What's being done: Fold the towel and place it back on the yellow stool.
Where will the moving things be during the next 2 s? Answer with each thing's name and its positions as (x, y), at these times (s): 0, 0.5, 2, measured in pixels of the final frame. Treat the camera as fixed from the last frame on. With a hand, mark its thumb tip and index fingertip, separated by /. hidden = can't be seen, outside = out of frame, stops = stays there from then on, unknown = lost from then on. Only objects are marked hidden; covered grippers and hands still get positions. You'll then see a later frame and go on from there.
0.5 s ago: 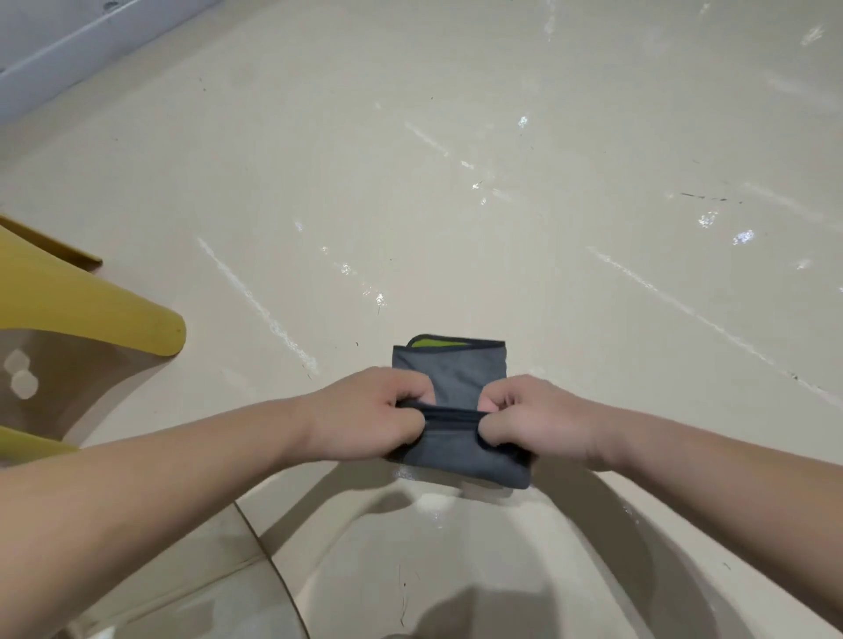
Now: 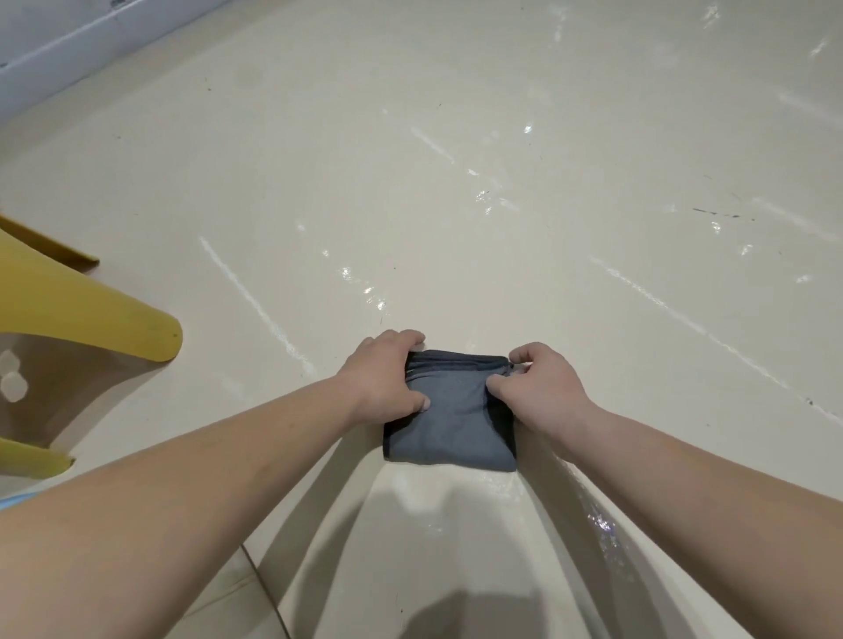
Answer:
dark gray towel with green lining: (450, 410) (435, 342) outside
left hand: (428, 404)/(420, 343) (406, 360)/(402, 335) outside
right hand: (495, 383)/(505, 370) (473, 312)/(481, 306) outside

